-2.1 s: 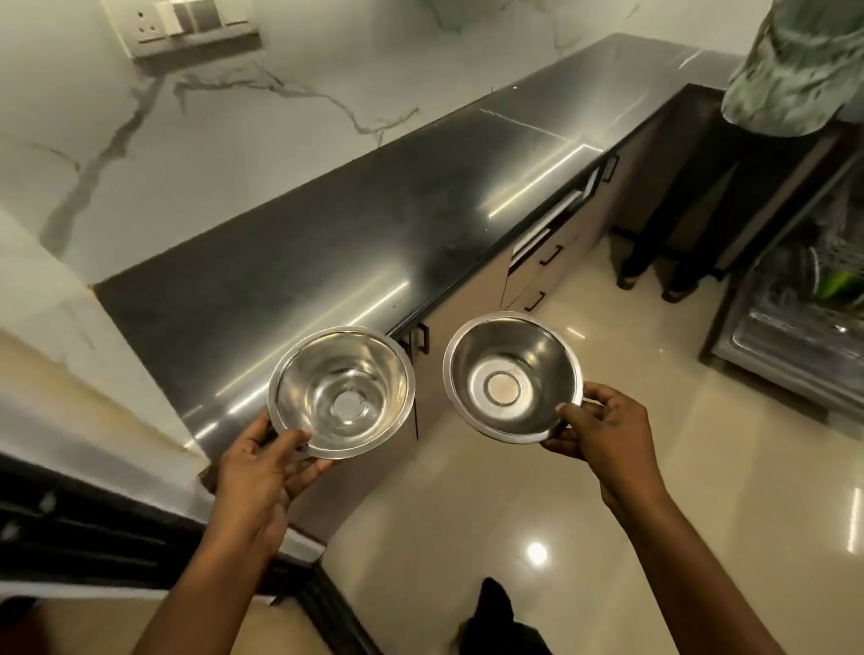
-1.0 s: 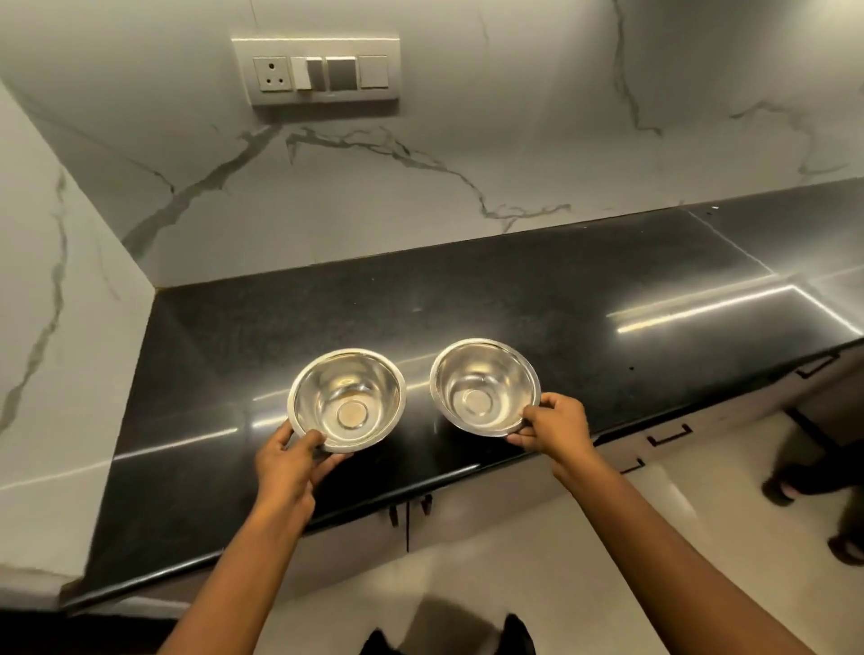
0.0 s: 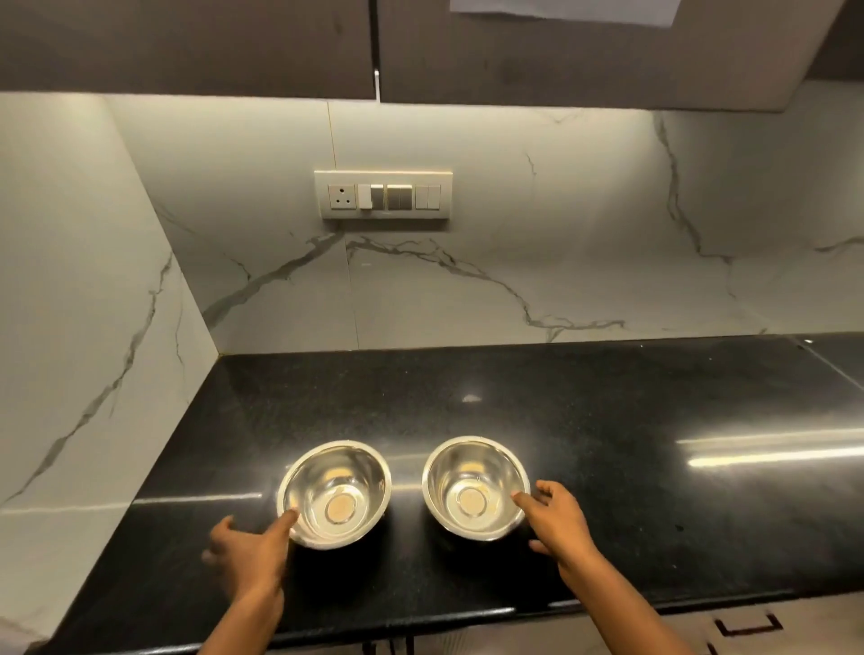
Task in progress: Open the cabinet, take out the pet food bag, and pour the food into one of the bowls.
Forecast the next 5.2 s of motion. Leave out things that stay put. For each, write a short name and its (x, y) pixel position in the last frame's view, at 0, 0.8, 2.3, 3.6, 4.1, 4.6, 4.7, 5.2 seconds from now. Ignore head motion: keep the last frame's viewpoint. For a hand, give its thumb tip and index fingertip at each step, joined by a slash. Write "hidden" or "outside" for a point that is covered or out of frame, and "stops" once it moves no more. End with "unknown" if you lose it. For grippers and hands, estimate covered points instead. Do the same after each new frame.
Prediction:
brown cabinet door with instruction sheet: (594, 54) outside outside outside outside hidden hidden hidden
red pet food bag: hidden hidden outside outside outside (490, 235) (456, 313) (414, 451)
left hand: (295, 504)/(242, 507) (400, 57)/(419, 77) outside outside outside (463, 303)/(437, 255) (439, 361)/(415, 310) (441, 501)/(418, 460)
right hand: (515, 491)/(534, 480) (502, 128)/outside outside (510, 40)/outside outside (502, 365)/(517, 294) (474, 414)/(488, 343) (476, 504)/(452, 419)

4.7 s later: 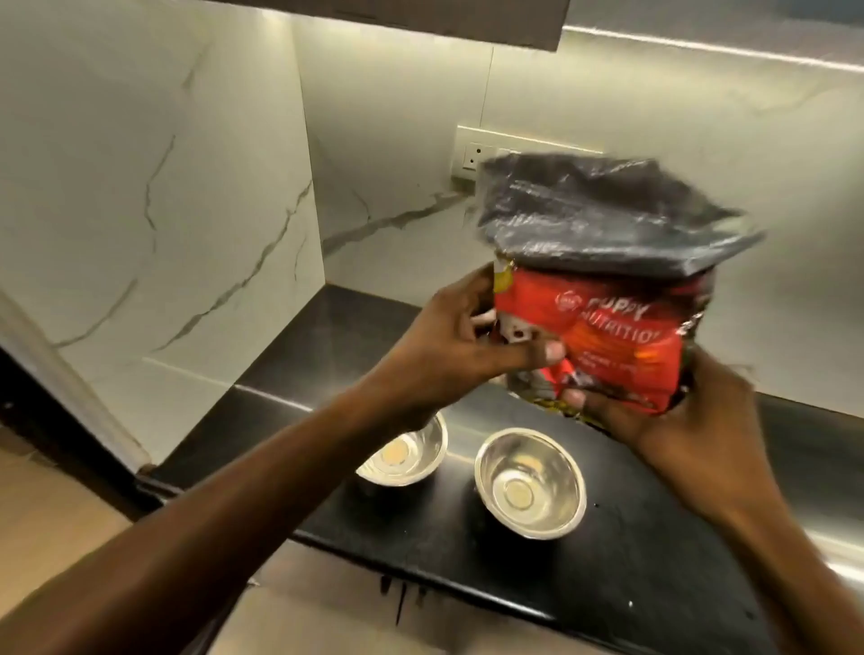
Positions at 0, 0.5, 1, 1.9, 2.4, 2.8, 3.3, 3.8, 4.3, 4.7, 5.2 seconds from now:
red pet food bag: (603, 297) (490, 427) (490, 447) (485, 448) (484, 447) (480, 446) (481, 446) (486, 444) (484, 444) (493, 446) (539, 422)
left hand: (545, 347)/(533, 287) (496, 485)/(483, 438) (495, 502)/(499, 474) (495, 503)/(503, 475) (492, 505)/(504, 476) (487, 500)/(503, 475) (488, 502)/(500, 476) (491, 500)/(504, 475) (491, 499)/(503, 474) (501, 504)/(494, 465) (510, 473)/(510, 417)
right hand: (569, 413)/(604, 344) (531, 502)/(531, 410) (538, 507)/(532, 416) (528, 497)/(512, 407) (523, 494)/(505, 404) (523, 488)/(502, 407) (524, 492)/(504, 407) (527, 488)/(511, 405) (528, 491)/(512, 407) (542, 514)/(536, 423) (525, 516)/(553, 452)

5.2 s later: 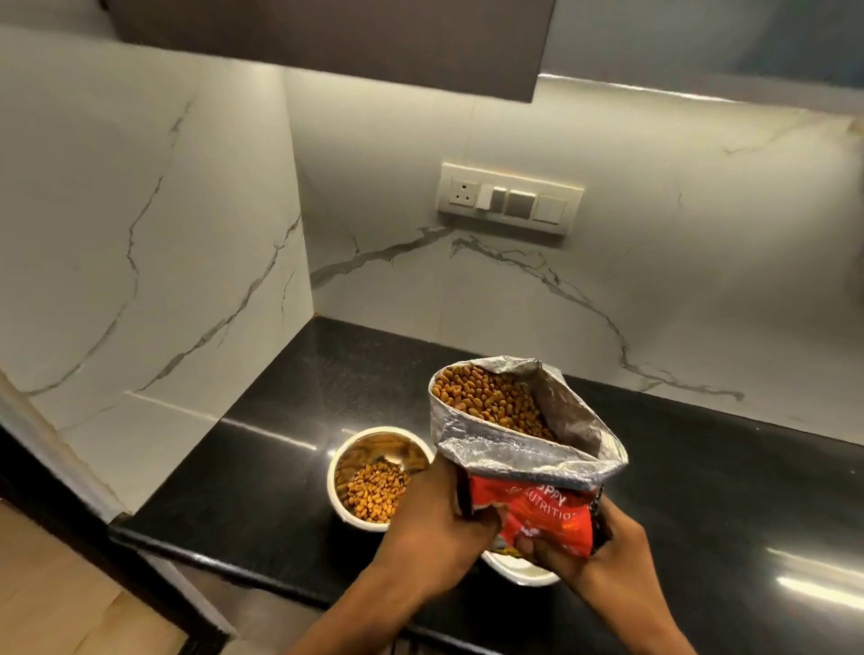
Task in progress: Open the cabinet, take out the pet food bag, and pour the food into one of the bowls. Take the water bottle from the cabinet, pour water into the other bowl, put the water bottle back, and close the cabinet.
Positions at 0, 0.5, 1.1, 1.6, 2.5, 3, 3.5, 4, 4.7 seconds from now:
red pet food bag: (527, 466) (705, 263) outside outside stops
blue water bottle: hidden outside outside outside outside outside (731, 348) (632, 610) (646, 649)
left hand: (499, 519)/(498, 460) (685, 300)/(687, 200) outside outside outside outside (722, 351)/(696, 318) (614, 561)/(595, 553) (617, 594)/(610, 599)
right hand: (516, 563)/(544, 492) (611, 382)/(657, 320) (798, 19)/outside (743, 23)/outside outside outside (656, 454)/(716, 403) outside/(658, 589) outside/(666, 646)

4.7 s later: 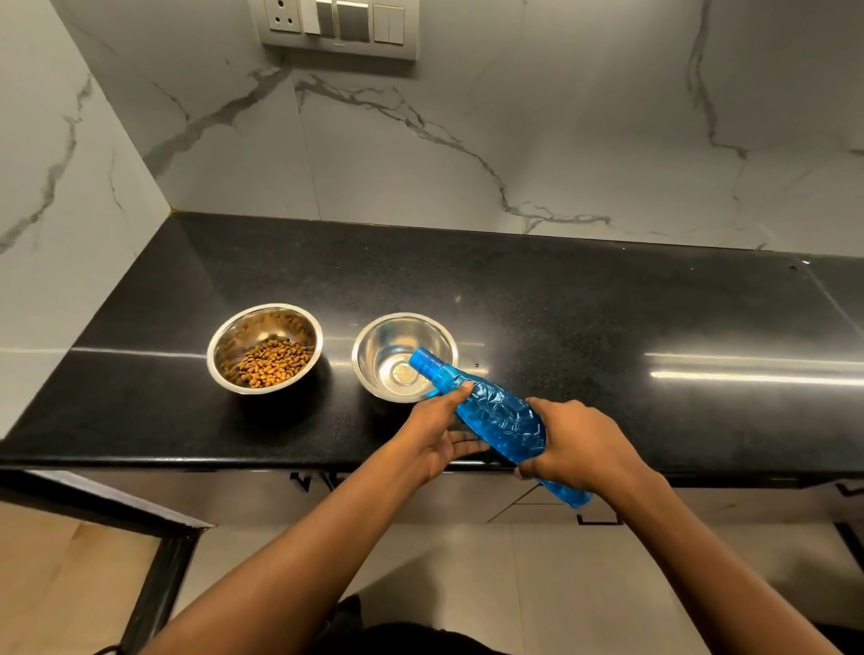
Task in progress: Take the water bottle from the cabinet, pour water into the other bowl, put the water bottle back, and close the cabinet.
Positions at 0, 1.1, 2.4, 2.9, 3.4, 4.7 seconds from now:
blue water bottle: (499, 421) (503, 426) (507, 427) (490, 400) (537, 145) outside
left hand: (476, 388)/(476, 396) (478, 394)/(479, 403) (482, 393)/(480, 401) (470, 356)/(462, 358) (569, 99)/(523, 29) outside
right hand: (512, 471)/(517, 416) (518, 477)/(522, 419) (519, 480)/(522, 419) (497, 465)/(506, 395) (499, 232)/(554, 158) outside

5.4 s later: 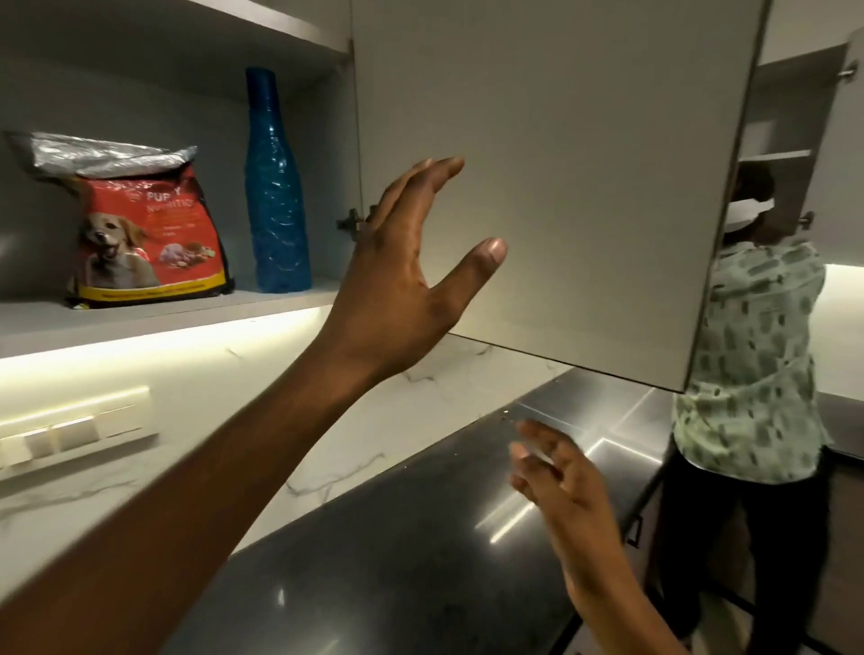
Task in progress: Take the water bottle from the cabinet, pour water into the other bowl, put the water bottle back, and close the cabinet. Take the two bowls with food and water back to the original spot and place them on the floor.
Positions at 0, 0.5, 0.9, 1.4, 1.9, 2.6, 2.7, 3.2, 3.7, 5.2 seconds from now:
brown cabinet door with instruction sheet: (553, 176) (570, 152) (505, 151) (160, 62) (138, 92) (170, 370) (170, 370) hidden hidden hidden
left hand: (514, 232)/(470, 151) (760, 278)/(686, 157) (566, 297)/(493, 137) (25, 330)/outside (5, 311)/outside (5, 377)/outside (25, 463)/outside outside outside unknown
right hand: (539, 439)/(539, 409) (741, 352)/(701, 300) (517, 434)/(508, 349) (98, 434)/(129, 323) (55, 398)/(75, 310) (43, 440)/(81, 344) (51, 510)/(82, 413) outside outside unknown

